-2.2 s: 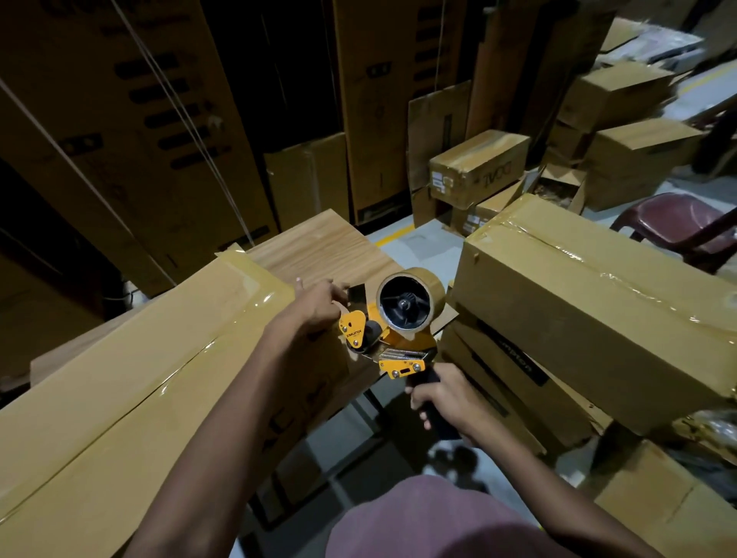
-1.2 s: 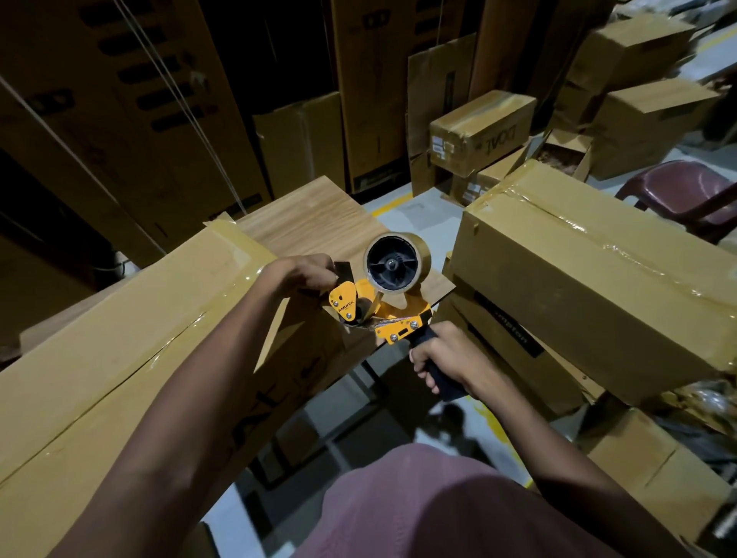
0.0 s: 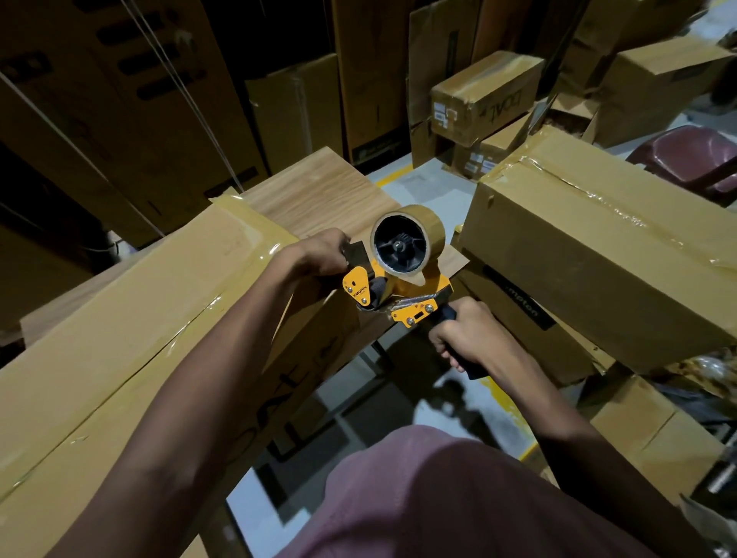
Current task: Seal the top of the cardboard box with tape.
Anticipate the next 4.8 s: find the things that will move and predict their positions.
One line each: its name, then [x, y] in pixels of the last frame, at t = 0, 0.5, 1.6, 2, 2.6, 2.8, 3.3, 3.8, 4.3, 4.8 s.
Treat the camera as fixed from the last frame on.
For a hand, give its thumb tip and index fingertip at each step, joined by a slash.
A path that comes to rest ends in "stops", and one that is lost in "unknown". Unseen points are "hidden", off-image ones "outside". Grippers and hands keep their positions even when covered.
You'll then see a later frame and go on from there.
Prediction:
long taped cardboard box: [150, 362] [154, 362] [159, 360] [147, 365] [149, 361] [154, 360] [158, 363] [156, 366] [168, 369] [189, 355]
orange tape dispenser gun: [403, 282] [403, 284] [407, 292] [407, 294] [408, 294] [433, 338] [439, 308] [411, 277] [390, 257] [390, 246]
left hand: [344, 271]/[350, 254] [342, 266]/[347, 237] [341, 272]/[349, 261] [339, 275]/[368, 244] [345, 276]/[348, 256] [360, 274]/[352, 275] [356, 285]/[370, 240] [362, 278]/[359, 218] [367, 265]/[315, 223] [351, 270]/[306, 231]
right hand: [444, 345]/[442, 341] [439, 348]/[436, 345] [431, 355]/[439, 350] [423, 349]/[432, 350] [427, 348]/[432, 346] [460, 394]/[462, 394] [438, 372]/[434, 371] [402, 315]/[403, 313] [371, 281]/[381, 283] [350, 248]/[333, 236]

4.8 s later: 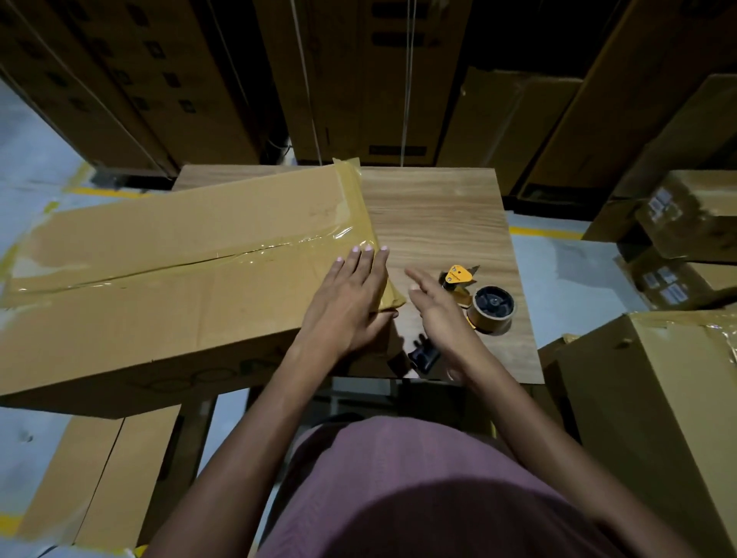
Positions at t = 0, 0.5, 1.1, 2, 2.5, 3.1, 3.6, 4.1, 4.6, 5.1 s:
long taped cardboard box: [207, 282] [197, 285] [191, 282] [186, 265] [196, 269] [195, 270] [201, 269] [203, 269] [198, 271] [199, 276]
left hand: [396, 309]/[382, 244] [395, 304]/[364, 237] [379, 293]/[350, 222] [357, 246]/[357, 219] [353, 258]/[349, 178] [353, 257]/[348, 177] [353, 256]/[346, 175] [353, 255]/[342, 172] stops
right hand: [412, 287]/[408, 264] [400, 285]/[388, 282] [418, 292]/[385, 286] [396, 225]/[382, 243] [361, 200]/[383, 196] [353, 181]/[353, 167] [351, 180]/[350, 163] [348, 184]/[335, 171] [336, 164]/[336, 173] [331, 156]/[339, 170]

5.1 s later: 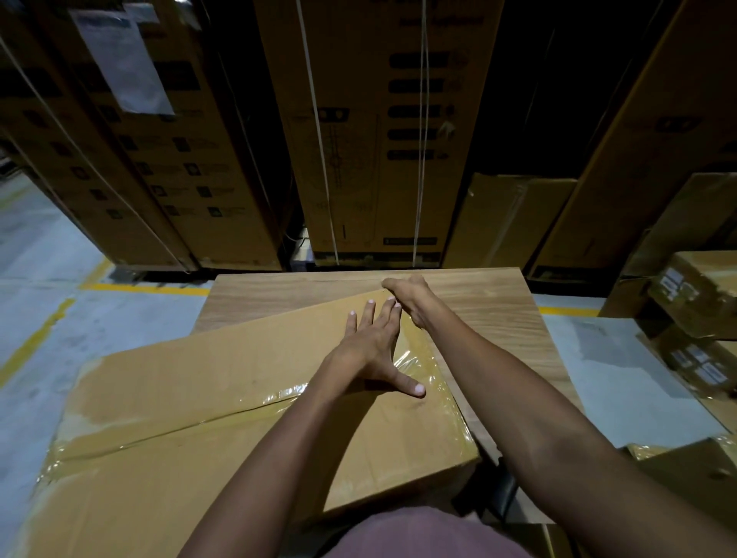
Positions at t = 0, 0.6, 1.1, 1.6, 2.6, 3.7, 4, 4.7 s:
long taped cardboard box: [253, 420] [252, 415] [257, 420] [246, 422] [251, 430] [258, 420] [262, 410] [254, 389]
left hand: [422, 390]/[395, 300] [420, 370]/[394, 306] [398, 339]/[387, 305] [397, 337]/[386, 305] [383, 363]/[371, 346] [199, 431]/[195, 398] [169, 406]/[149, 367] [185, 377]/[157, 343]
right hand: [382, 281]/[388, 292] [395, 283]/[390, 301] [413, 332]/[413, 358] [439, 386]/[444, 414] [456, 374]/[459, 417] [240, 417]/[287, 377] [178, 450]/[222, 405] [265, 379]/[274, 384]

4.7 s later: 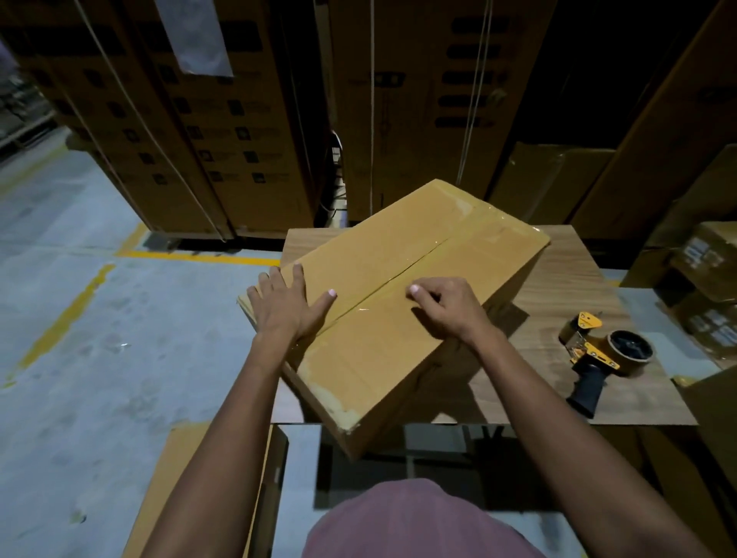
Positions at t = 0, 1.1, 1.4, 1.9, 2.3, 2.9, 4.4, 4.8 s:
long taped cardboard box: [391, 299] [431, 287] [450, 278] [462, 281] [465, 275] [443, 262] [360, 351] [358, 350]
left hand: [330, 288]/[294, 265] [390, 312]/[346, 299] [433, 321]/[383, 307] [488, 350]/[461, 347] [506, 335]/[490, 327] [549, 245]/[534, 221] [500, 285]/[481, 260] [465, 294]/[452, 267]
right hand: [413, 284]/[409, 294] [452, 414]/[411, 351] [537, 370]/[495, 318] [588, 347]/[548, 310] [578, 340]/[611, 298] [533, 310]/[547, 313] [535, 277]/[530, 301] [538, 292]/[548, 311]

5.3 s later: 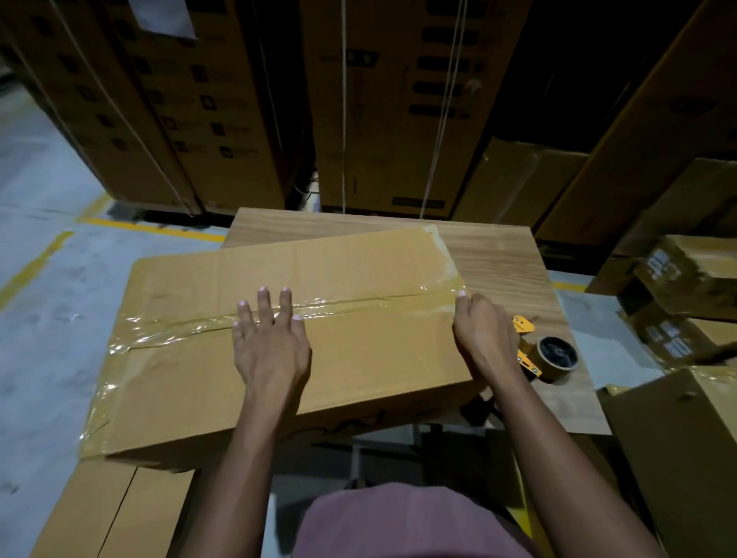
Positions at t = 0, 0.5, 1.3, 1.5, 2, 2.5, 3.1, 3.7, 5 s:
long taped cardboard box: [288, 339] [285, 337] [291, 321] stops
orange tape dispenser gun: [537, 358] [536, 355] [546, 336] [544, 292] [500, 250] [486, 258] [476, 229] stops
left hand: [293, 315]/[279, 287] [469, 339]/[431, 306] [499, 306]/[496, 326] [482, 260]/[483, 285] [452, 198]/[445, 234] [423, 223]/[423, 231] [428, 213]/[427, 221] [434, 223]/[430, 228] [433, 223]/[433, 222]
right hand: [466, 290]/[472, 308] [524, 329]/[510, 341] [558, 343]/[533, 328] [551, 329]/[538, 318] [479, 303]/[476, 300] [455, 302]/[457, 300] [462, 259]/[463, 268] [465, 270]/[463, 270] [477, 280]/[481, 278]

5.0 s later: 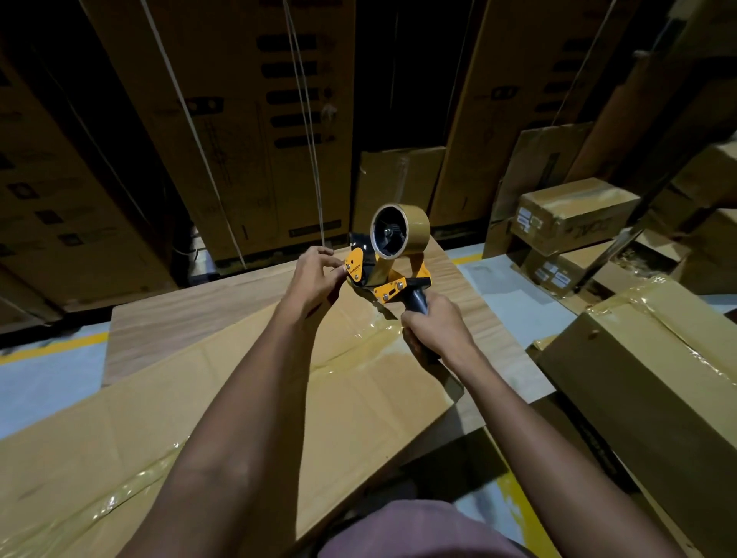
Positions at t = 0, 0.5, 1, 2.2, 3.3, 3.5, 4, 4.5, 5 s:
long taped cardboard box: [230, 426] [230, 426] [230, 426] [230, 426] [233, 430] [242, 428] [247, 432] [256, 439] [251, 449]
orange tape dispenser gun: [391, 265] [391, 276] [407, 297] [406, 271] [437, 306] [444, 313] [451, 316] [475, 340] [494, 362]
left hand: [345, 267]/[344, 265] [348, 277]/[347, 275] [360, 278]/[353, 280] [352, 258]/[342, 263] [374, 285]/[346, 270] [384, 295]/[368, 282] [390, 311]/[382, 292] [408, 333]/[394, 316] [427, 340]/[412, 316]
right hand: [408, 316]/[411, 311] [411, 327]/[418, 322] [424, 350]/[430, 341] [429, 324]/[435, 331] [467, 366]/[469, 355] [468, 373]/[473, 364] [469, 372]/[478, 370] [491, 400]/[503, 401] [515, 424]/[524, 421]

